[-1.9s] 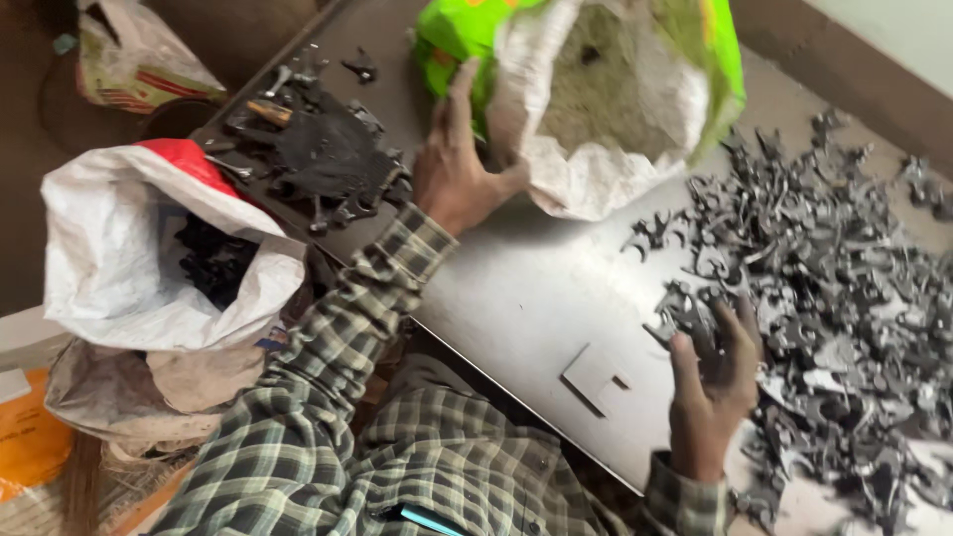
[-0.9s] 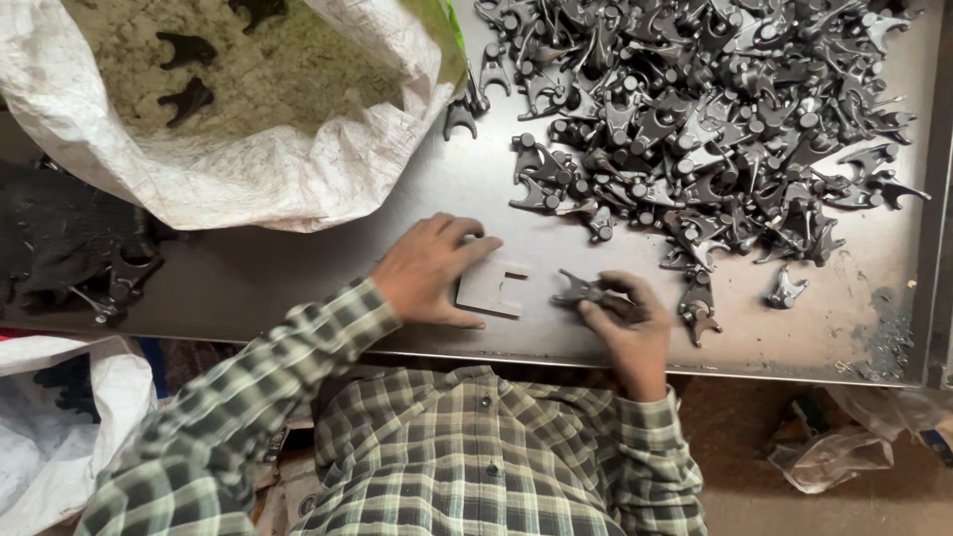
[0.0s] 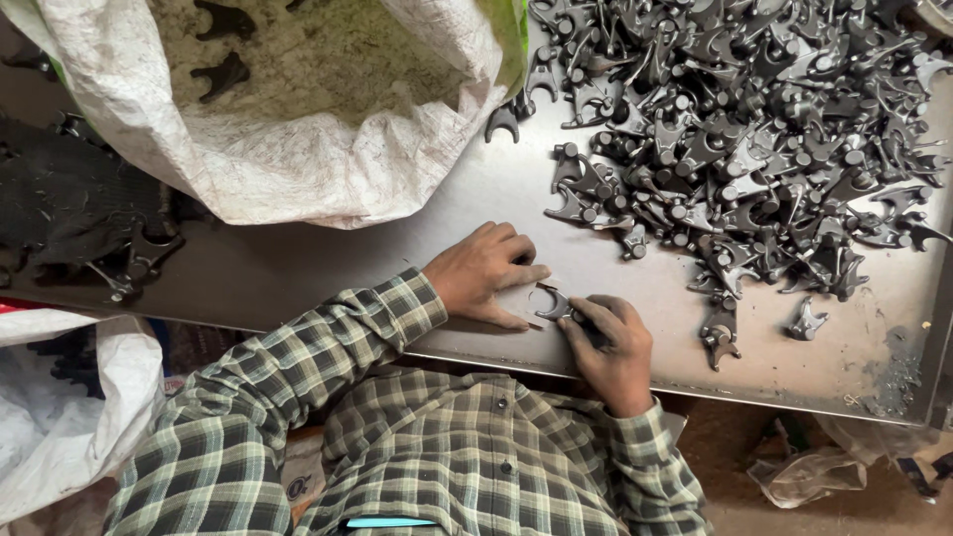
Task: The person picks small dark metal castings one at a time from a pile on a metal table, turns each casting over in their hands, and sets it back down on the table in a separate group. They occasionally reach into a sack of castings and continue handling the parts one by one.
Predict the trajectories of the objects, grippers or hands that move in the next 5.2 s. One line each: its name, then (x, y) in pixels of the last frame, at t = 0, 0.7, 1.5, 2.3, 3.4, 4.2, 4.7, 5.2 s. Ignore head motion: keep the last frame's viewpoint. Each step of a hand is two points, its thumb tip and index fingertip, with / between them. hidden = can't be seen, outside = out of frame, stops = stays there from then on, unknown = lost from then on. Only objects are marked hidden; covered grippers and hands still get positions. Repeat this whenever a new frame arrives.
notched flat metal gauge plate: (518, 301) (522, 300) (523, 298) (524, 300) (557, 264) (537, 296) (529, 299) (525, 297)
dark forked metal casting: (633, 238) (634, 263) (602, 250) (602, 250) (602, 250) (602, 250) (599, 291) (607, 286)
dark forked metal casting: hidden hidden (571, 301) (574, 313) (446, 285) hidden hidden hidden
left hand: (524, 331)/(543, 271) (525, 326)/(544, 272) (529, 326)/(549, 268) (525, 329)/(549, 271) (576, 279)/(587, 257) (540, 321)/(561, 268) (531, 325)/(551, 270) (528, 323)/(548, 270)
right hand: (568, 320)/(579, 298) (640, 276)/(653, 263) (576, 315)/(587, 292) (579, 322)/(589, 300) (435, 289)/(430, 286) (624, 263)/(646, 234) (613, 300)/(618, 288) (609, 300)/(623, 276)

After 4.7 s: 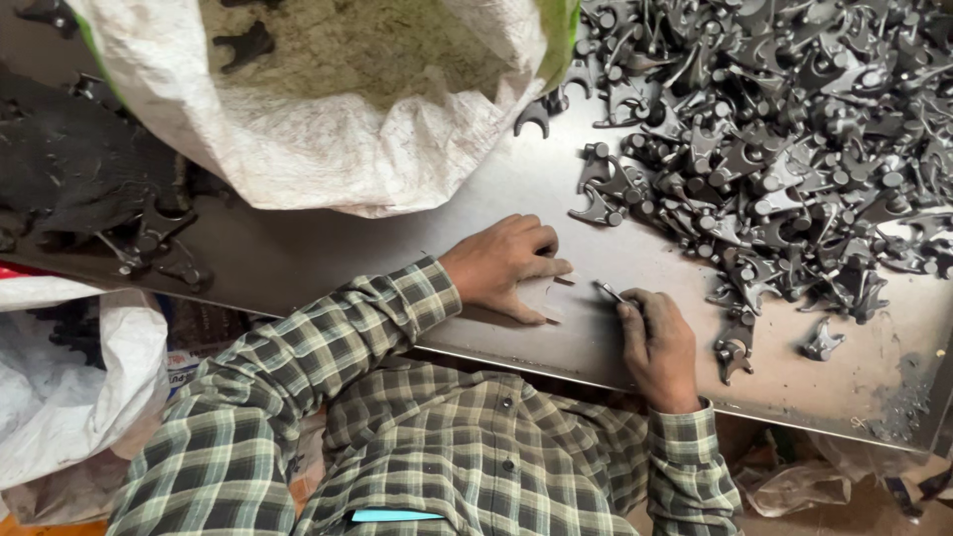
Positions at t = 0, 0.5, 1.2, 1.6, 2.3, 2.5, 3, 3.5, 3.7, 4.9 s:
notched flat metal gauge plate: (541, 298) (536, 296) (536, 294) (539, 295) (542, 293) (542, 293) (555, 290) (559, 290) (551, 292) (524, 293)
dark forked metal casting: (615, 296) (624, 292) (583, 303) (641, 263) hidden hidden hidden hidden hidden hidden
dark forked metal casting: (599, 210) (599, 210) (599, 210) (599, 210) (587, 304) (587, 305) (621, 317) hidden hidden hidden
left hand: (539, 324)/(564, 270) (537, 322)/(561, 270) (539, 322)/(563, 266) (539, 321)/(564, 267) (542, 320)/(565, 267) (543, 320)/(567, 266) (553, 316)/(575, 265) (557, 313)/(581, 264) (549, 316)/(572, 265) (529, 318)/(543, 265)
right hand: (624, 305)/(630, 292) (620, 304)/(636, 281) (586, 319)/(597, 289) (617, 254)/(634, 238) (595, 320)/(609, 293) (600, 320)/(605, 288) (621, 331)/(635, 299) (625, 60)/(630, 7) (522, 90)/(552, 33) (622, 307)/(633, 292)

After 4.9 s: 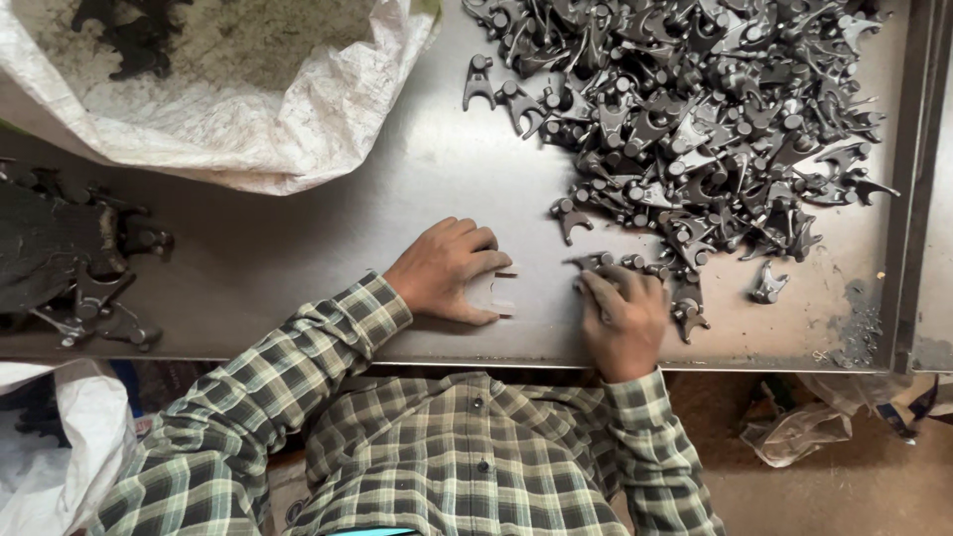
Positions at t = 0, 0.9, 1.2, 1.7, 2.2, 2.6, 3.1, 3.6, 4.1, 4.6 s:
dark forked metal casting: (599, 271) (579, 308) (572, 309) (566, 302) (535, 292) hidden hidden hidden hidden hidden
dark forked metal casting: hidden (594, 263) (594, 263) (594, 263) (594, 263) (594, 265) (535, 293) hidden hidden hidden
dark forked metal casting: hidden (637, 272) (637, 272) (637, 272) (637, 272) (637, 272) (637, 272) (637, 272) (615, 287) (546, 297)
handful of dark forked castings: hidden hidden hidden hidden hidden hidden hidden (702, 294) (651, 298) (581, 317)
right hand: (586, 289)/(593, 272) (567, 321)/(578, 300) (579, 325)/(585, 301) (571, 315)/(582, 289) (544, 306)/(553, 282) (601, 285)/(613, 254) (542, 305)/(553, 282) (656, 290)/(668, 280) (604, 289)/(614, 270) (556, 313)/(563, 284)

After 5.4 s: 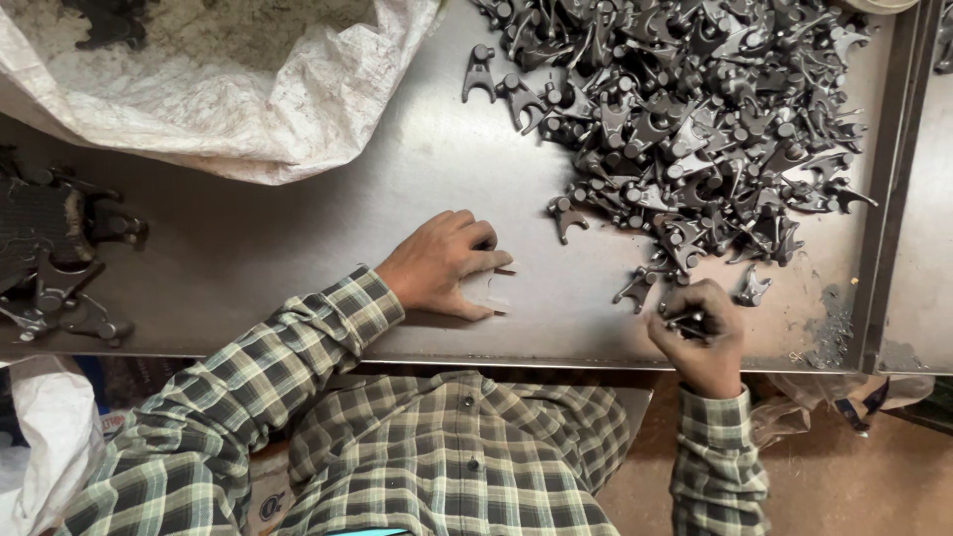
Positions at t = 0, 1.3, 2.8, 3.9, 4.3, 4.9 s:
green and white woven sack: (209, 77) (209, 77) (209, 77) (209, 77) (209, 77) outside
notched flat metal gauge plate: (482, 290) (480, 289) (502, 284) (492, 290) stops
dark forked metal casting: (637, 286) (601, 304) (539, 286) (540, 299) (287, 231) hidden
handful of dark forked castings: (686, 323) (635, 320) (585, 299) (595, 307) (589, 278) hidden
left hand: (489, 314)/(504, 261) (488, 310)/(504, 259) (509, 306)/(524, 254) (551, 318)/(563, 278) (303, 226)/(302, 217) (231, 76)/outside
right hand: (651, 312)/(671, 298) (616, 324)/(611, 286) (559, 300)/(557, 269) (575, 304)/(564, 301) (612, 235)/(578, 237) (440, 35)/outside

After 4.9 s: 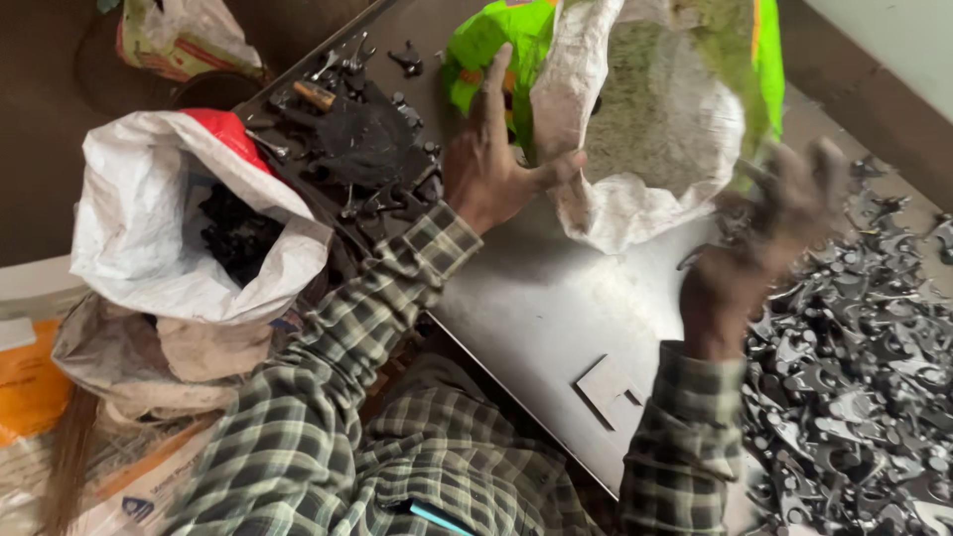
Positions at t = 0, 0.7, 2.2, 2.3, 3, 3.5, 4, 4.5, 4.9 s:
green and white woven sack: (625, 112) (634, 158) stops
notched flat metal gauge plate: (608, 392) (608, 392) (608, 392) (608, 392) hidden hidden (595, 395) (584, 384) (579, 383)
dark forked metal casting: hidden hidden hidden hidden (597, 474) (597, 474) (602, 461) (591, 431) (588, 419)
left hand: (567, 160)/(493, 51) (522, 207)/(485, 120) (812, 407)/(828, 365) (772, 426)/(804, 383) (778, 502)/(823, 442) (829, 501)/(895, 423) (549, 423)/(596, 386) (547, 408)/(586, 372) (549, 413)/(592, 378)
right hand: (724, 216)/(821, 187) (669, 487)/(695, 485) (643, 473)/(696, 477) (643, 475)/(708, 484) (728, 487)/(821, 487) (779, 462)/(895, 477) (598, 468)/(636, 454) (596, 446)/(624, 438) (597, 437)/(612, 419)

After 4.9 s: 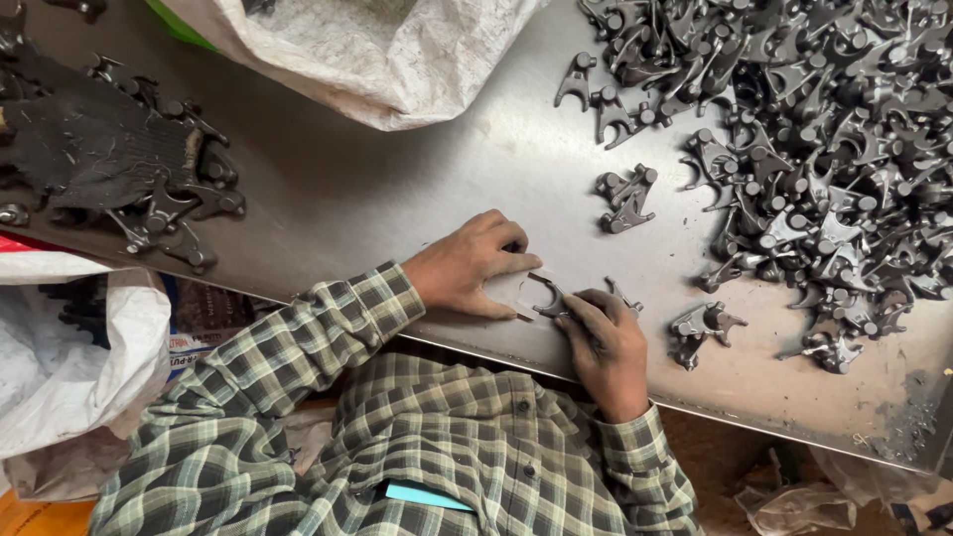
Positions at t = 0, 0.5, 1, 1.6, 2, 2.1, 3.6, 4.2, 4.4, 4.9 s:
dark forked metal casting: (552, 299) (620, 278) hidden hidden hidden hidden hidden hidden hidden hidden
dark forked metal casting: (622, 299) (622, 299) (622, 299) (607, 307) (581, 306) (567, 301) hidden hidden hidden hidden
dark forked metal casting: (686, 342) (686, 342) (686, 342) (686, 342) (686, 342) (686, 342) (609, 331) (564, 300) (558, 297) (676, 360)
right hand: (562, 318)/(570, 294) (591, 293)/(600, 272) (625, 312)/(645, 278) (601, 318)/(623, 293) (586, 320)/(602, 297) (577, 317)/(591, 296) (610, 343)/(621, 320) (575, 320)/(582, 295) (567, 319)/(576, 290) (658, 353)/(670, 338)

